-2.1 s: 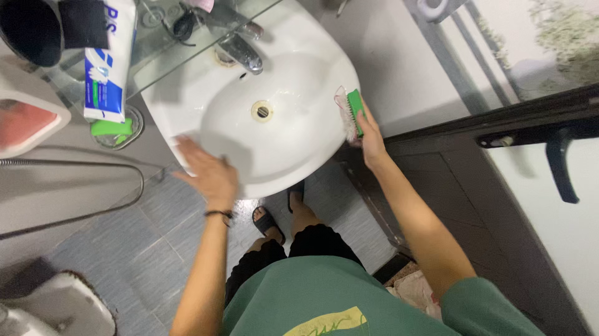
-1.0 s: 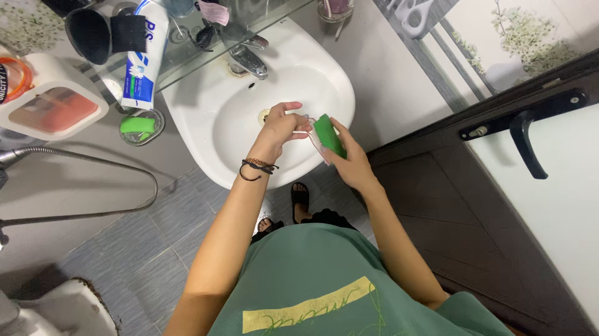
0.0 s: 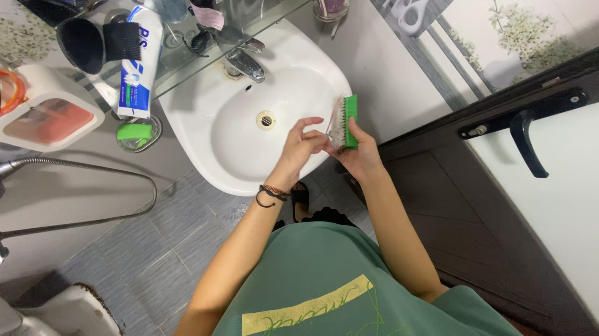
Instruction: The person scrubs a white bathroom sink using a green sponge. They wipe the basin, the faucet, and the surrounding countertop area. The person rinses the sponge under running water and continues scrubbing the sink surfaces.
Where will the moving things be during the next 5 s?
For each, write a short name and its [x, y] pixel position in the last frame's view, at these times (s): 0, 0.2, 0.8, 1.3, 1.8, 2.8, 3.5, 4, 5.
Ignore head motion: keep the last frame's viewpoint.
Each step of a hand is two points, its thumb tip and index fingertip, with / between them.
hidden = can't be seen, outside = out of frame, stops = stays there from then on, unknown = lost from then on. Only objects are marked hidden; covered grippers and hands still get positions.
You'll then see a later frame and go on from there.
green scrub brush with white bristles: [345, 122] [345, 120] [336, 122] [338, 140] [331, 141] [340, 111] [329, 136] [295, 157] [316, 163]
left hand: [323, 137]/[320, 120] [329, 143]/[321, 128] [349, 116]/[341, 90] [327, 97]/[331, 108] [308, 115]/[310, 117] [211, 154]/[177, 146] [211, 155]/[175, 147] [211, 156]/[176, 150] [211, 159]/[174, 152]
right hand: [353, 118]/[334, 121] [348, 115]/[336, 118] [333, 132]/[336, 116] [351, 135]/[330, 134] [340, 129]/[322, 136] [334, 128]/[336, 112] [318, 150]/[318, 132] [302, 166]/[294, 147] [318, 176]/[297, 172]

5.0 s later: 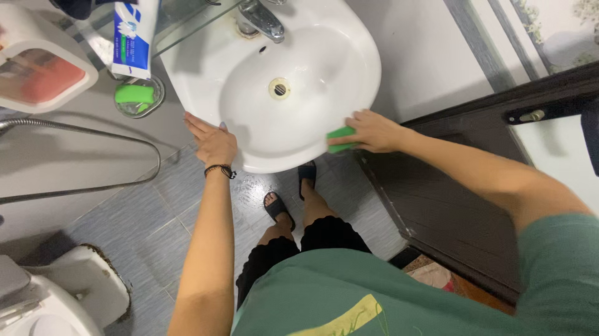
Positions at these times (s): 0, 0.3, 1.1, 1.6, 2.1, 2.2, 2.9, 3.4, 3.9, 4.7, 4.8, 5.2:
green scrub brush with white bristles: [341, 139] [341, 134] [358, 104] [380, 70] [349, 110] [369, 76] [348, 50] [291, 138] [269, 135] [285, 116] [277, 99] [267, 137]
left hand: [224, 126]/[184, 116] [223, 126]/[184, 115] [222, 125]/[184, 112] [223, 122]/[185, 111] [224, 120]/[185, 107] [225, 119]/[187, 105] [227, 117]/[187, 102] [229, 119]/[189, 105] [229, 125]/[195, 109] [229, 125]/[193, 107] [229, 126]/[195, 108] [226, 121]/[190, 103]
right hand: [341, 153]/[318, 148] [343, 143]/[322, 139] [353, 118]/[336, 110] [372, 89]/[367, 77] [354, 117]/[347, 96] [365, 92]/[359, 65] [354, 60]/[335, 49] [294, 144]/[278, 137] [277, 150]/[255, 127] [289, 131]/[266, 120] [291, 116]/[273, 100] [288, 135]/[270, 116]

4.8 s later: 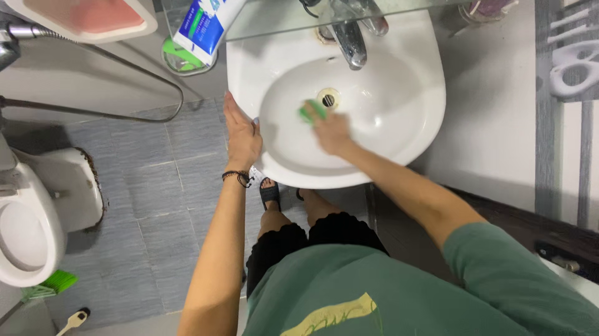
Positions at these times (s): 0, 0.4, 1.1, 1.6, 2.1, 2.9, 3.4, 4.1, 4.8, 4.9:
green scrub brush with white bristles: [313, 112] [287, 147] [282, 119] [325, 94] [312, 103] [298, 117] [312, 82] [325, 69] [330, 65] [295, 74]
right hand: [319, 134]/[308, 111] [308, 154]/[298, 127] [279, 125]/[293, 96] [312, 110]/[326, 84] [317, 109]/[334, 85] [294, 124]/[312, 105] [301, 74]/[304, 82] [310, 64]/[341, 67] [312, 61]/[346, 64] [279, 86]/[311, 66]

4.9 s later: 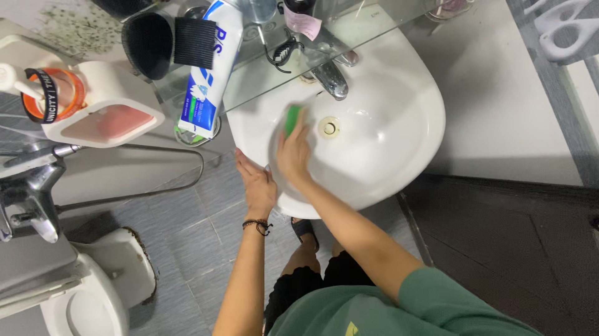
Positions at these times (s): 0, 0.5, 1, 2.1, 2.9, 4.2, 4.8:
green scrub brush with white bristles: [293, 119] [283, 118] [324, 168] [375, 105] [342, 141] [318, 113] [321, 106]
left hand: [268, 168]/[236, 151] [268, 171]/[236, 153] [267, 174]/[237, 153] [266, 172]/[233, 154] [267, 170]/[233, 150] [268, 167]/[250, 132] [259, 168]/[246, 133]
right hand: [281, 133]/[305, 109] [285, 133]/[276, 111] [328, 177]/[316, 153] [393, 108]/[363, 98] [358, 150]/[336, 134] [302, 113]/[332, 113] [306, 106]/[335, 107]

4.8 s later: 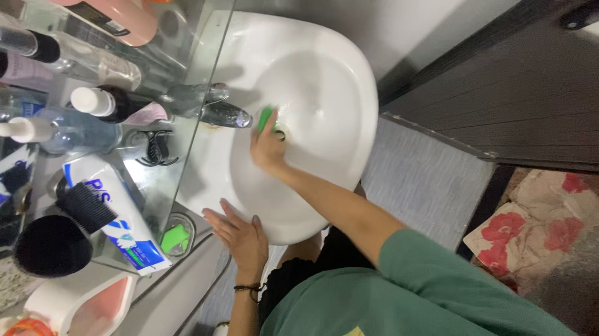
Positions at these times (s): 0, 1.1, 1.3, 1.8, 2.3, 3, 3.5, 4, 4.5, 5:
green scrub brush with white bristles: [266, 119] [301, 107] [294, 142] [322, 90] [326, 64] [331, 72] [265, 166] [267, 84] [268, 76] [262, 99]
left hand: [256, 218]/[219, 202] [256, 216]/[217, 202] [260, 212]/[218, 200] [266, 207]/[222, 198] [268, 208]/[225, 197] [267, 210]/[226, 202] [266, 204]/[226, 197] [263, 207]/[222, 196] stops
right hand: [254, 131]/[278, 110] [316, 122]/[292, 104] [310, 154]/[285, 141] [342, 100]/[312, 97] [351, 49]/[316, 70] [359, 57]/[328, 66] [260, 174]/[265, 160] [256, 99]/[285, 66] [257, 102]/[280, 64] [252, 118]/[277, 90]

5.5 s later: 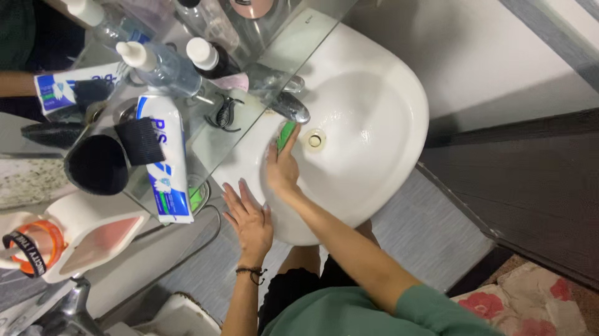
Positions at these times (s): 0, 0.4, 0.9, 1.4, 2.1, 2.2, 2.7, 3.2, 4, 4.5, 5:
green scrub brush with white bristles: [285, 136] [270, 157] [258, 120] [256, 120] [307, 92] [312, 85] [338, 46] [360, 27] [413, 72] [410, 165] [355, 219]
left hand: [268, 207]/[239, 181] [265, 210]/[237, 185] [265, 209]/[237, 186] [263, 209]/[237, 185] [269, 209]/[240, 185] [271, 209]/[242, 185] [267, 203]/[231, 192] [271, 202]/[233, 191] [263, 201]/[227, 191] [356, 224]/[350, 191] [337, 226]/[347, 201]
right hand: [276, 139]/[304, 124] [266, 168]/[282, 137] [260, 136]/[249, 114] [264, 138]/[255, 113] [298, 113]/[297, 92] [301, 111]/[299, 95] [342, 70]/[339, 42] [361, 49]/[360, 15] [414, 85]/[419, 51] [404, 177]/[421, 151] [351, 220]/[374, 206]

